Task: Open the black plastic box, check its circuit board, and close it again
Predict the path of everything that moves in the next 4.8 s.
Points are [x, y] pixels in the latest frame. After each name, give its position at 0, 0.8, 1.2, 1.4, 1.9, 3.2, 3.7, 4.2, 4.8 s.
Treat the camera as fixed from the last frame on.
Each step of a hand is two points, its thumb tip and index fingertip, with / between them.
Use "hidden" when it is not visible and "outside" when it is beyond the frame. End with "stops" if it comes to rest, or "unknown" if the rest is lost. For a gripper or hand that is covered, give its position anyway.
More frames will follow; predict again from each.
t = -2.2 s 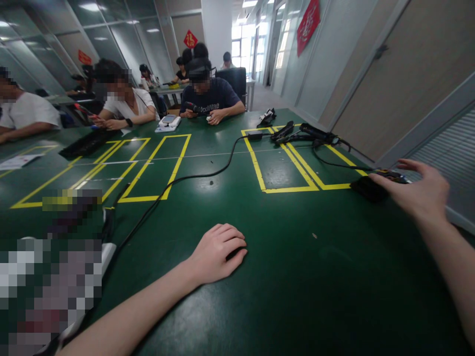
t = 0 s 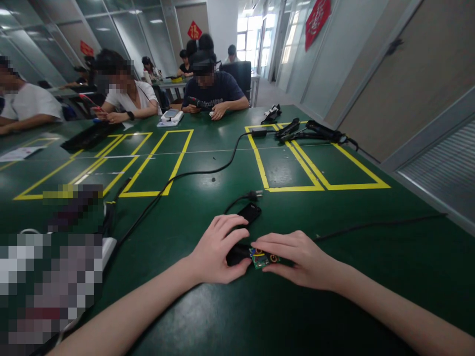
green circuit board with power cord: [265, 258] [253, 236] [254, 243] [254, 239] [252, 234] [258, 250] stops
black plastic box base: [239, 256] [245, 259] [245, 259] [245, 259] [260, 263] [258, 256] stops
left hand: [247, 256]/[246, 247] [238, 235]/[238, 232] [241, 238]/[244, 228] [241, 235]/[245, 227] [240, 232]/[245, 221] [242, 249]/[244, 248] stops
right hand: [264, 265]/[249, 250] [266, 238]/[250, 227] [258, 253]/[247, 236] [262, 248]/[246, 235] [267, 242]/[249, 227] [276, 249]/[277, 254] [273, 251]/[274, 257] [273, 244]/[278, 255] [272, 242]/[280, 254]

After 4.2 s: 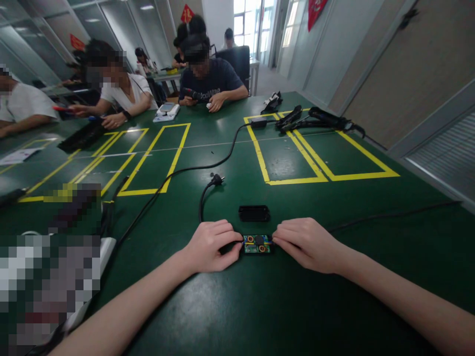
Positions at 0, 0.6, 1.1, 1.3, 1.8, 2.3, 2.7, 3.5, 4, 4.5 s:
black plastic box lid: [254, 213] [254, 213] [254, 213] [254, 213] [254, 213] [253, 224] [253, 225] [255, 232] [259, 243] [259, 240]
left hand: [239, 242]/[242, 244] [240, 245]/[243, 245] [238, 239]/[240, 244] [238, 240]/[240, 246] [238, 234]/[246, 216] [249, 257]/[245, 232] [248, 258]/[244, 235] [251, 259]/[238, 244] [252, 254]/[249, 238] [246, 247]/[254, 238]
right hand: [273, 239]/[280, 250] [273, 237]/[281, 248] [275, 234]/[297, 250] [274, 235]/[296, 250] [274, 227]/[262, 211] [272, 229]/[262, 230] [273, 231]/[257, 220] [275, 236]/[262, 237] [270, 255]/[270, 250] [268, 252]/[271, 246]

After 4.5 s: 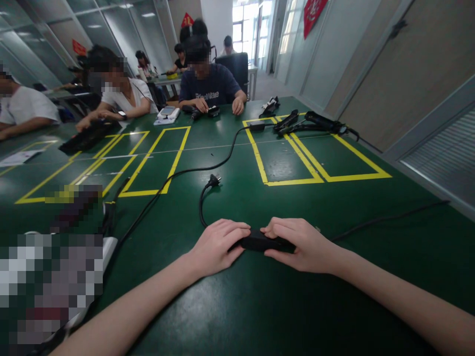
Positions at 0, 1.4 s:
left hand: [245, 246]/[253, 237] [258, 254]/[250, 235]
right hand: [267, 250]/[269, 245] [266, 250]/[253, 234]

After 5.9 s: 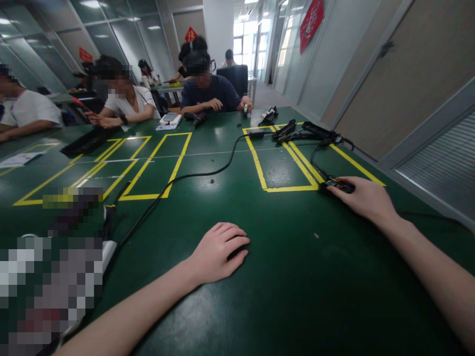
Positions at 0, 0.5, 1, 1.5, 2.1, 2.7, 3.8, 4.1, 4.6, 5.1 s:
green circuit board with power cord: [340, 185] [280, 231] [277, 234] [264, 266] [260, 258] [252, 244] [252, 241] [251, 241] [245, 236] [246, 237]
black plastic box base: [366, 188] [366, 188] [261, 279] [256, 286] [257, 267] [257, 267] [257, 267] [257, 267] [255, 264] [250, 257]
black plastic box lid: [325, 188] [244, 220] stops
left hand: [247, 251]/[252, 245] [252, 258]/[250, 242] [258, 280]/[256, 252] [255, 270]/[250, 252] [243, 254]/[237, 256] [238, 245]/[233, 249] [240, 243]/[235, 244] [238, 241]/[234, 245] [240, 258]/[231, 226] [239, 255]/[235, 229]
right hand: [327, 186]/[333, 182] [278, 240]/[265, 225] [276, 241]/[264, 227] [267, 276]/[252, 258] [265, 272]/[252, 249] [264, 246]/[257, 238] [267, 249]/[258, 232] [280, 270]/[263, 230] [272, 275]/[257, 225] [265, 258]/[256, 225]

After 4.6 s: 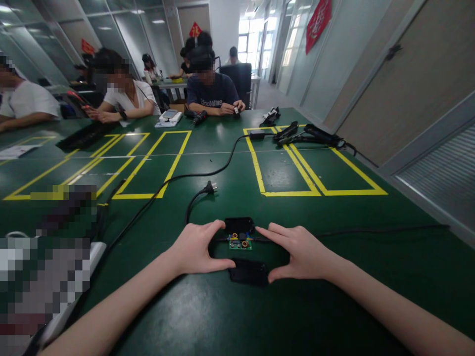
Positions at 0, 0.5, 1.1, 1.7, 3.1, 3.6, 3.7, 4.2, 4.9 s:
green circuit board with power cord: [240, 241] [241, 242] [242, 243] [242, 254] stops
black plastic box base: [249, 272] [244, 265] stops
black plastic box lid: [239, 225] [239, 225] [239, 225] [239, 225] [239, 225] [239, 225] [239, 225] [242, 231] [241, 239]
left hand: [233, 265]/[226, 230] [233, 262]/[230, 233] [230, 255]/[232, 227] [217, 247]/[214, 254] [221, 252]/[221, 257] [225, 245]/[219, 253] [225, 246]/[220, 247] [224, 244]/[235, 233] [224, 237]/[231, 229]
right hand: [266, 283]/[253, 230] [260, 265]/[252, 230] [265, 242]/[257, 237] [267, 249]/[262, 250] [263, 245]/[264, 253] [263, 243]/[255, 234] [263, 243]/[253, 229] [263, 243]/[247, 233] [265, 246]/[248, 237]

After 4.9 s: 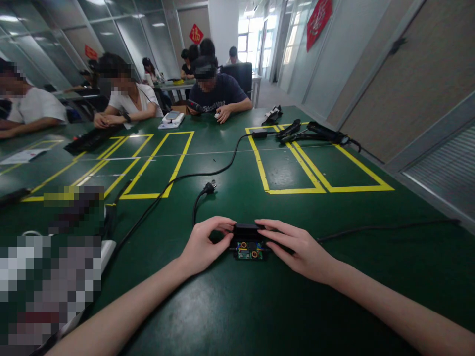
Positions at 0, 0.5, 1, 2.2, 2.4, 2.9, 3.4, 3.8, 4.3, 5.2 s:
black plastic box lid: [248, 233] [248, 234] [248, 236] [251, 247] [253, 248] [252, 248] [253, 243] [253, 248] [251, 248] [256, 249]
left hand: [230, 234]/[236, 226] [230, 236]/[238, 227] [228, 236]/[238, 230] [235, 257]/[249, 223] [239, 248]/[254, 232] [244, 259]/[249, 249] [243, 253]/[248, 242] [248, 256]/[249, 247] [251, 256]/[249, 243] [253, 263]/[245, 246]
right hand: [270, 242]/[253, 234] [272, 245]/[255, 235] [273, 244]/[257, 238] [277, 243]/[259, 239] [270, 245]/[259, 243] [267, 248]/[255, 245] [262, 254]/[252, 237] [262, 258]/[254, 244] [274, 257]/[254, 254] [261, 261]/[254, 245]

